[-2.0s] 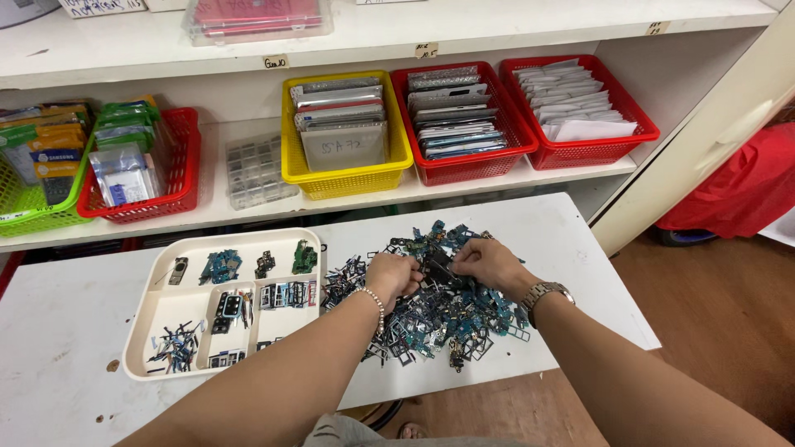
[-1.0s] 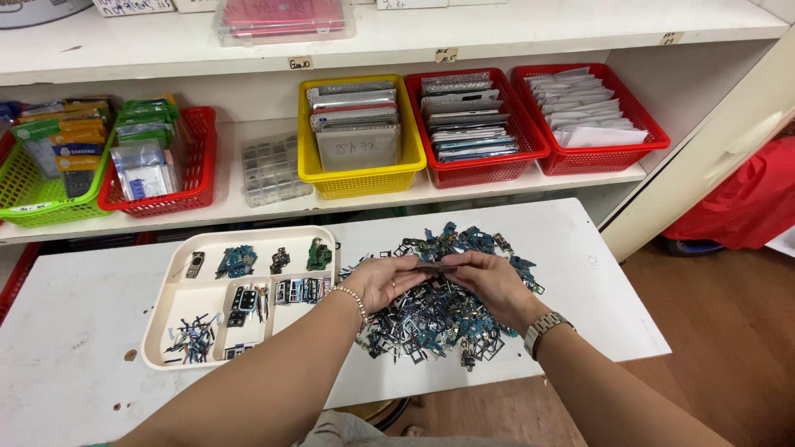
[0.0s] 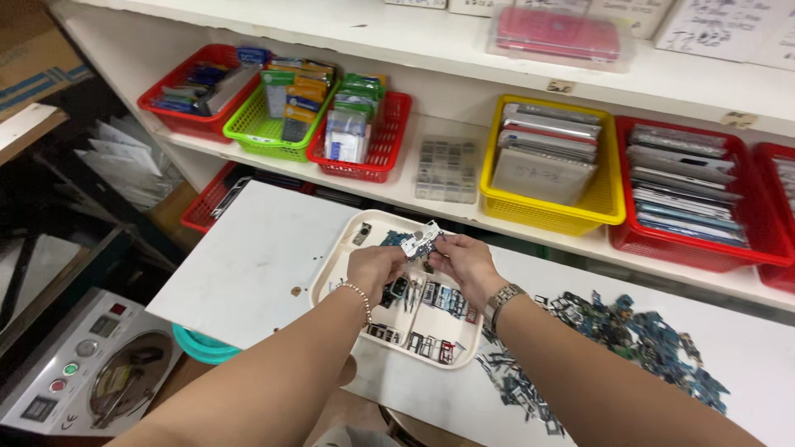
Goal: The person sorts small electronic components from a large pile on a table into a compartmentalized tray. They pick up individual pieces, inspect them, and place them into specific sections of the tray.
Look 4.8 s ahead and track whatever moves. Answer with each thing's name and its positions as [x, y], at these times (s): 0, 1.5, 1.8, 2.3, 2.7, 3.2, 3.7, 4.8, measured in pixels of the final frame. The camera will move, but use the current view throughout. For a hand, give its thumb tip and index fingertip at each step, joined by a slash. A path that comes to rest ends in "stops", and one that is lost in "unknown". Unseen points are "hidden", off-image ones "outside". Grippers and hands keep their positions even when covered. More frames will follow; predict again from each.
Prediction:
white and black circuit board: [421, 240] [372, 236] stops
small dark circuit board with metal port: hidden hidden hidden hidden hidden [606, 358] [617, 346] [504, 281]
left hand: [405, 255]/[404, 253] [370, 248]/[366, 244] [415, 248]/[414, 241] [526, 302]/[529, 303] [557, 342]/[558, 335] [566, 350]/[570, 344] [584, 335]/[587, 332] [490, 276]/[492, 272]
right hand: [439, 240]/[436, 241] [377, 234]/[376, 224] [421, 241]/[417, 236] [556, 311]/[552, 304] [608, 363]/[606, 356] [593, 361]/[615, 352] [629, 342]/[618, 351] [519, 277]/[513, 278]

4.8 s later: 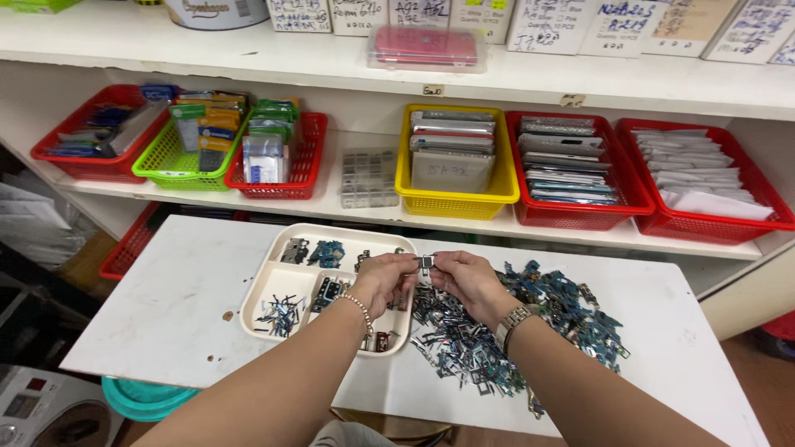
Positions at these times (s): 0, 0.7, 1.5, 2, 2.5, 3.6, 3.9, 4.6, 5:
small dark circuit board with metal port: [425, 263] [311, 246] [292, 245] [298, 251] stops
left hand: [416, 262]/[418, 259] [308, 265]/[309, 258] [302, 266]/[310, 253] [357, 270]/[364, 266] [434, 298]/[435, 292] [452, 323]/[450, 313] [460, 309]/[459, 306] [465, 302]/[463, 301] [471, 320]/[467, 304]
right hand: [440, 258]/[436, 260] [323, 241]/[328, 234] [300, 249]/[299, 245] [357, 257]/[356, 254] [453, 305]/[455, 291] [485, 321]/[482, 310] [479, 312]/[477, 303] [502, 315]/[503, 308] [504, 313]/[506, 308]

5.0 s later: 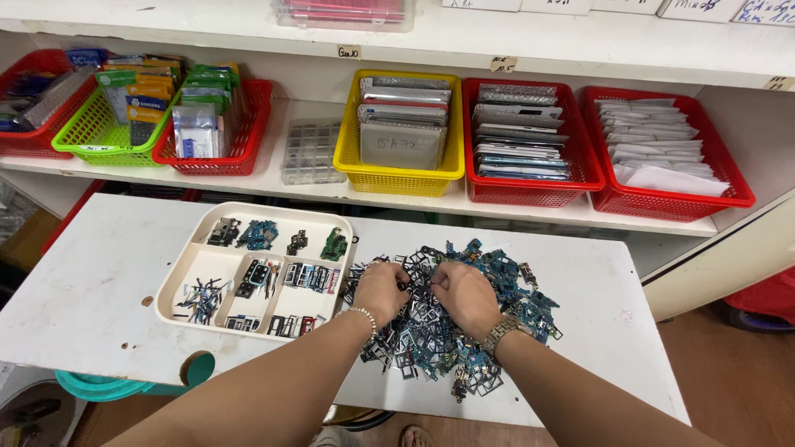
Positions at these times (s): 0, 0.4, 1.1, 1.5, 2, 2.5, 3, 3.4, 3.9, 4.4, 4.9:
dark SIM card tray: hidden [432, 276] [387, 252] [326, 268] [306, 270] hidden hidden hidden hidden hidden hidden
left hand: [406, 298]/[404, 282] [426, 269]/[430, 271] [376, 261]/[380, 263] [320, 272]/[324, 274] [298, 289]/[305, 288] [332, 268]/[338, 276] [378, 303]/[384, 295] [379, 319]/[379, 309] [378, 318]/[376, 305] [391, 314]/[388, 303] [396, 317]/[389, 310]
right hand: [435, 291]/[438, 286] [443, 268]/[445, 255] [390, 255]/[389, 255] [333, 261]/[333, 268] [308, 268]/[318, 255] [342, 247]/[351, 253] [413, 309]/[406, 301] [406, 321]/[404, 294] [415, 322]/[410, 283] [417, 317]/[415, 299] [417, 312]/[418, 302]

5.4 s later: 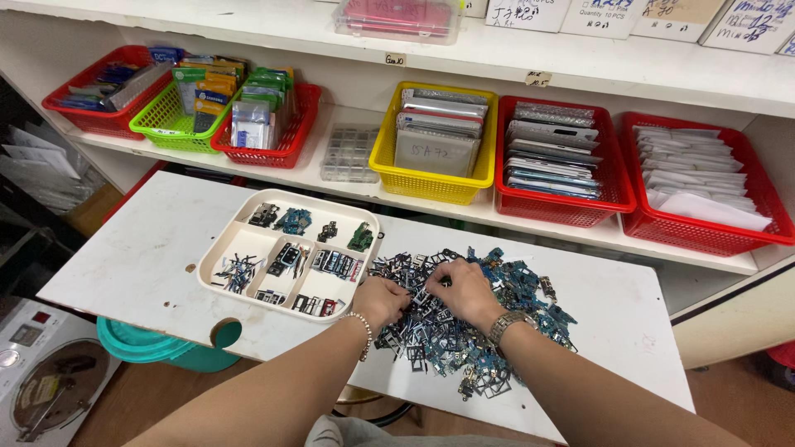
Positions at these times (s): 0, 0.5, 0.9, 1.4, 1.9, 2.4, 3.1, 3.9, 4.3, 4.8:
pinkish silver SIM card tray: [419, 293] [399, 265] [366, 263] [354, 256] [351, 272] [352, 270] [354, 268] [354, 268] [354, 268] hidden
long black circuit board: hidden hidden hidden hidden hidden hidden hidden [461, 286] [435, 260] [408, 259]
left hand: [409, 299]/[407, 299] [394, 275]/[398, 274] [355, 268]/[360, 273] [345, 256]/[352, 261] [346, 271]/[336, 274] [375, 254]/[368, 256] [462, 290]/[460, 289] [447, 298]/[446, 295] [415, 266]/[419, 273] [396, 268]/[395, 258]
right hand: [426, 287]/[432, 285] [409, 260]/[406, 266] [370, 254]/[367, 256] [356, 246]/[353, 245] [357, 267]/[348, 262] [391, 250]/[390, 251] [480, 294]/[477, 303] [470, 282]/[479, 273] [462, 259]/[454, 254] [438, 258]/[428, 247]

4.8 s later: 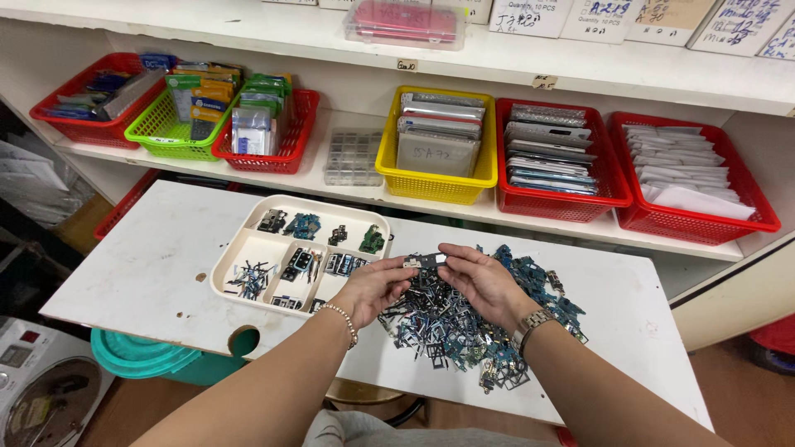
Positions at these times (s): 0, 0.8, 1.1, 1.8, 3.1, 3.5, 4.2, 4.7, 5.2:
long black circuit board: [424, 261] [320, 223] [297, 212] [274, 218] stops
green circuit board: hidden hidden hidden hidden [493, 285] [490, 281] [489, 277] [435, 260] [373, 235]
left hand: [409, 270]/[407, 261] [307, 241]/[309, 241] [276, 233]/[280, 219] [279, 235]/[287, 248] [464, 269]/[470, 268] [467, 281]/[471, 283] [473, 270]/[477, 272] [427, 266]/[427, 271] [362, 249]/[365, 241]
right hand: [452, 258]/[441, 249] [338, 217]/[339, 215] [317, 201]/[320, 198] [285, 207]/[276, 207] [507, 281]/[508, 275] [492, 291]/[502, 285] [507, 273]/[499, 280] [455, 254]/[451, 252] [386, 226]/[388, 222]

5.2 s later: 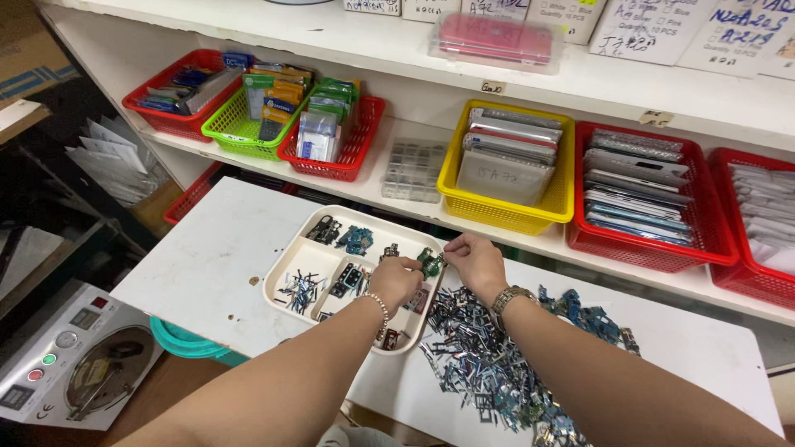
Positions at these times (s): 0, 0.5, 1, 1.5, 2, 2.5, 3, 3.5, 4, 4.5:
silver SIM card tray: hidden hidden hidden hidden [510, 355] [512, 340] [471, 325] [369, 294] [333, 301] hidden
left hand: [417, 277]/[421, 268] [423, 285]/[424, 299] [477, 283]/[482, 287] [490, 321]/[493, 324] [483, 357]/[482, 346] [502, 339]/[504, 339] [463, 322]/[464, 322] [325, 294]/[338, 286] [323, 302]/[333, 296] [362, 281]/[371, 280]
right hand: [447, 257]/[450, 252] [433, 261]/[434, 254] [493, 271]/[496, 265] [529, 360]/[525, 351] [519, 371]/[517, 357] [523, 338]/[524, 336] [478, 327]/[481, 324] [373, 299]/[374, 297] [337, 310]/[343, 303] [390, 282]/[396, 284]

